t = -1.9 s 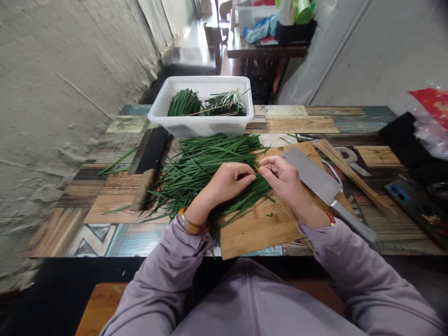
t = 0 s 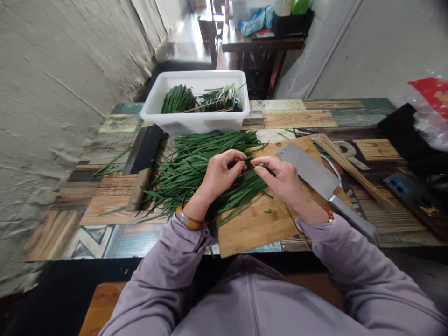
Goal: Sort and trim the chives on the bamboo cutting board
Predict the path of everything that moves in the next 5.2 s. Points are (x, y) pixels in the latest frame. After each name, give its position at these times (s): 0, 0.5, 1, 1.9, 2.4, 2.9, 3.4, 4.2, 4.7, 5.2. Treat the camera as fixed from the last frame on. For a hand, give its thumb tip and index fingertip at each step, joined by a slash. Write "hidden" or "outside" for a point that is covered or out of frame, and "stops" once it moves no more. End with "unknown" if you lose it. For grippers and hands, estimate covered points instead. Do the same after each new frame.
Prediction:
left hand: (243, 164)/(246, 162) (248, 168)/(250, 166) (248, 165)/(247, 167) (247, 166)/(249, 165) (244, 164)/(251, 166) (244, 165)/(250, 164) (245, 167)/(250, 169) (232, 154)/(237, 155) (234, 159)/(238, 158) (233, 161)/(235, 160)

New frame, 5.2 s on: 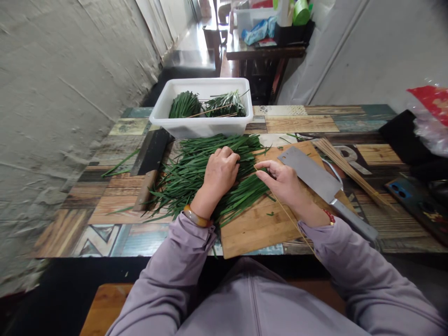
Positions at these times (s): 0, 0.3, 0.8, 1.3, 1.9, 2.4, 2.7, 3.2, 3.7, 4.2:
left hand: (237, 164)/(238, 163) (236, 163)/(238, 165) (236, 162)/(239, 164) (243, 175)/(245, 173) (238, 163)/(240, 161) (243, 159)/(246, 167) (244, 164)/(247, 164) (248, 167)/(248, 168) stops

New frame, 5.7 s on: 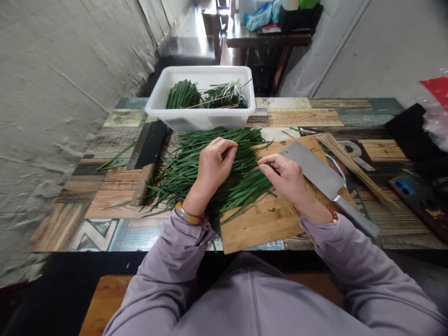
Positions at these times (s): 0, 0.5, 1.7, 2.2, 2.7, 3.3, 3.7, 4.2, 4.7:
left hand: (232, 148)/(238, 150) (229, 151)/(230, 148) (231, 146)/(235, 150) (237, 155)/(242, 155) (250, 162)/(253, 163) (249, 162)/(254, 162) (248, 161)/(256, 162) (248, 161)/(254, 160) (250, 161)/(254, 165)
right hand: (261, 167)/(259, 167) (259, 167)/(258, 168) (259, 167)/(258, 167) (260, 167)/(257, 166) (260, 166)/(257, 164) (261, 165)/(257, 162) (261, 165)/(259, 160) stops

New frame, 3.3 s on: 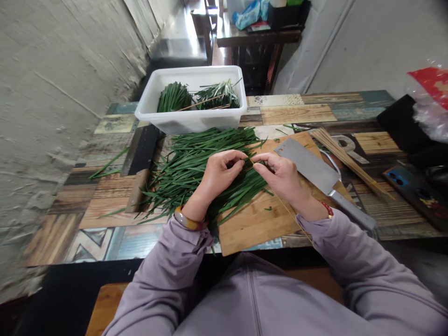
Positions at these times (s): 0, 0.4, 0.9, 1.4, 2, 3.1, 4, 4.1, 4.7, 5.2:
left hand: (243, 163)/(248, 162) (242, 162)/(249, 162) (242, 162)/(248, 160) (244, 162)/(248, 166) (224, 150)/(231, 150) (229, 157)/(232, 161) (233, 155)/(234, 156) (233, 155)/(233, 155) (239, 157)/(240, 161) (243, 162)/(245, 162)

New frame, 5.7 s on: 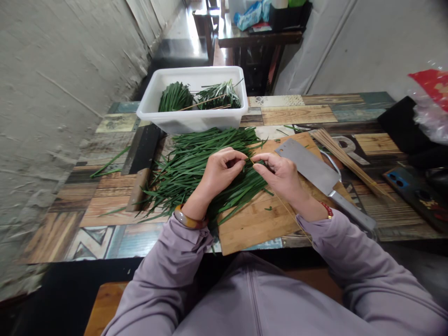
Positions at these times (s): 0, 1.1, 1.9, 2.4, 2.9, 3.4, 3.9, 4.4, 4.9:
left hand: (244, 162)/(248, 163) (244, 162)/(250, 164) (245, 163)/(250, 165) (243, 171)/(253, 170) (246, 162)/(249, 157) (240, 162)/(246, 161) stops

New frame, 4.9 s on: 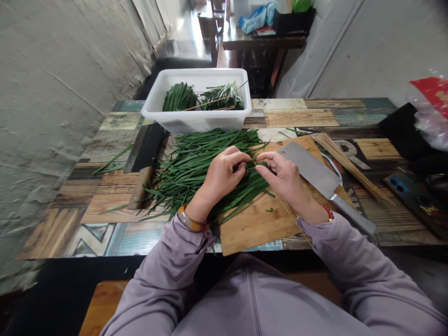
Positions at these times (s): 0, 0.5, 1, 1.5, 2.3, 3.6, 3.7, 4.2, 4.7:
left hand: (243, 163)/(252, 163) (246, 167)/(257, 169) (248, 170)/(249, 175) (232, 159)/(233, 158) (234, 156)/(240, 154) (230, 154)/(230, 159) (230, 153)/(230, 158) (231, 156)/(232, 160) (234, 159)/(239, 157)

